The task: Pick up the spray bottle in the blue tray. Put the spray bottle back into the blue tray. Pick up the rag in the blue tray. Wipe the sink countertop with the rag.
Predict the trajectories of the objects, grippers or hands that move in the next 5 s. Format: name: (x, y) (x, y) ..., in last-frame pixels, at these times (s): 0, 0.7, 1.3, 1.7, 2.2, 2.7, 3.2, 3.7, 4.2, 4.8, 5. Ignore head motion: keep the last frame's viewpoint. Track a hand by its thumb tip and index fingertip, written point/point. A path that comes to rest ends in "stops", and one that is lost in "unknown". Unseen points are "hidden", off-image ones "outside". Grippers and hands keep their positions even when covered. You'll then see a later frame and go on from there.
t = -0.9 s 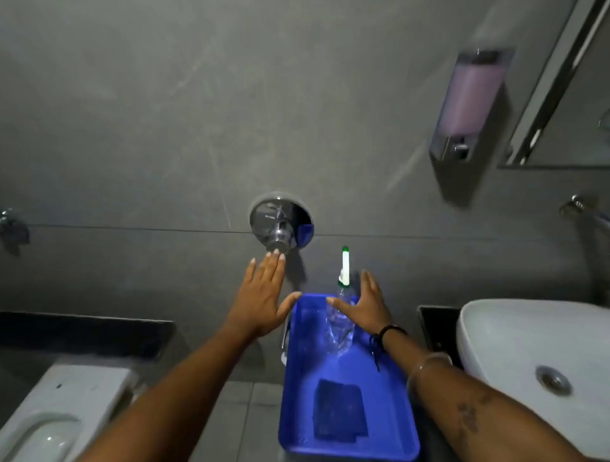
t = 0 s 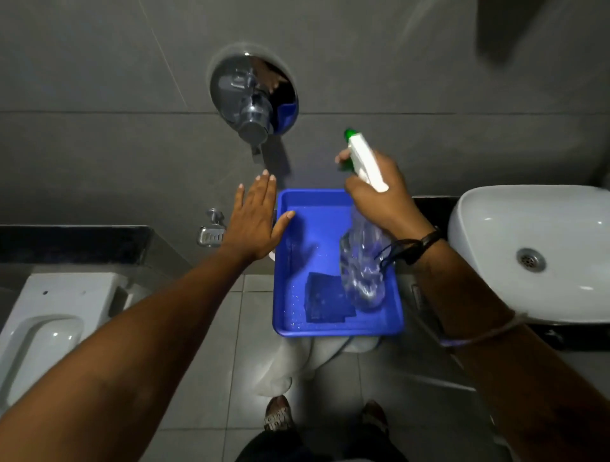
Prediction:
clear spray bottle with white and green trigger: (363, 233) (369, 398) (370, 334) (328, 211) (318, 197) stops
folded blue rag: (327, 298) (327, 298) (327, 298) (327, 298) (327, 298) (326, 289) (342, 285) (417, 326) (526, 340) (507, 345) (500, 337)
left hand: (289, 213)/(271, 181) (295, 254)/(277, 222) (281, 214)/(261, 178) (288, 217)/(267, 183) (301, 228)/(282, 203) (321, 289)/(308, 289) (337, 280)/(333, 281) (383, 289)/(387, 292) (475, 349)/(473, 329) (516, 384)/(473, 327) (497, 377)/(469, 318)
right hand: (350, 191)/(341, 178) (341, 315)/(346, 325) (343, 266)/(341, 265) (333, 169)/(330, 150) (307, 161)/(319, 153) (334, 294)/(349, 295) (348, 283)/(345, 277) (415, 295)/(409, 296) (566, 299)/(554, 299) (509, 285)/(508, 266) (516, 299)/(520, 278)

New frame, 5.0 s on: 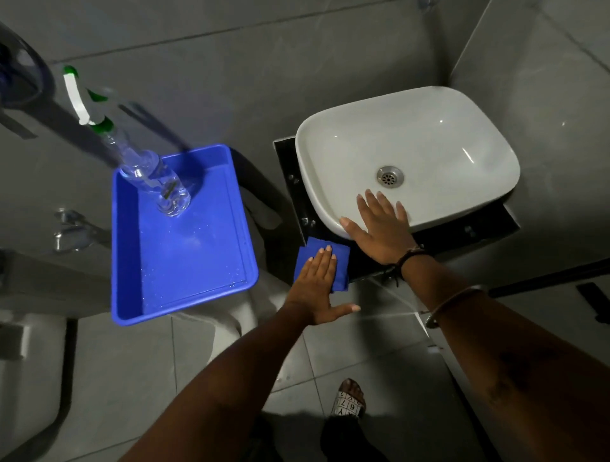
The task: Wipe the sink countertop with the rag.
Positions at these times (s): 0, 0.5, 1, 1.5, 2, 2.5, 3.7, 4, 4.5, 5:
folded blue rag: (322, 263) (294, 205) (273, 142) (277, 153) (319, 257) (323, 263) (502, 217) (433, 245) (458, 241) (433, 246)
left hand: (355, 301)/(331, 252) (320, 254)/(306, 201) (300, 189)/(293, 145) (309, 210)/(299, 159) (349, 321)/(336, 253) (318, 229)/(303, 198) (361, 196)/(323, 162) (363, 195)/(322, 163) (347, 205)/(306, 175) (364, 195)/(324, 163)
right hand: (346, 219)/(362, 197) (351, 216)/(366, 197) (351, 210)/(372, 194) (351, 204)/(385, 197) (352, 205)/(386, 197) (318, 277)/(337, 248) (452, 229)/(481, 212) (369, 268)/(400, 242) (416, 252)/(443, 236) (381, 259)/(410, 241)

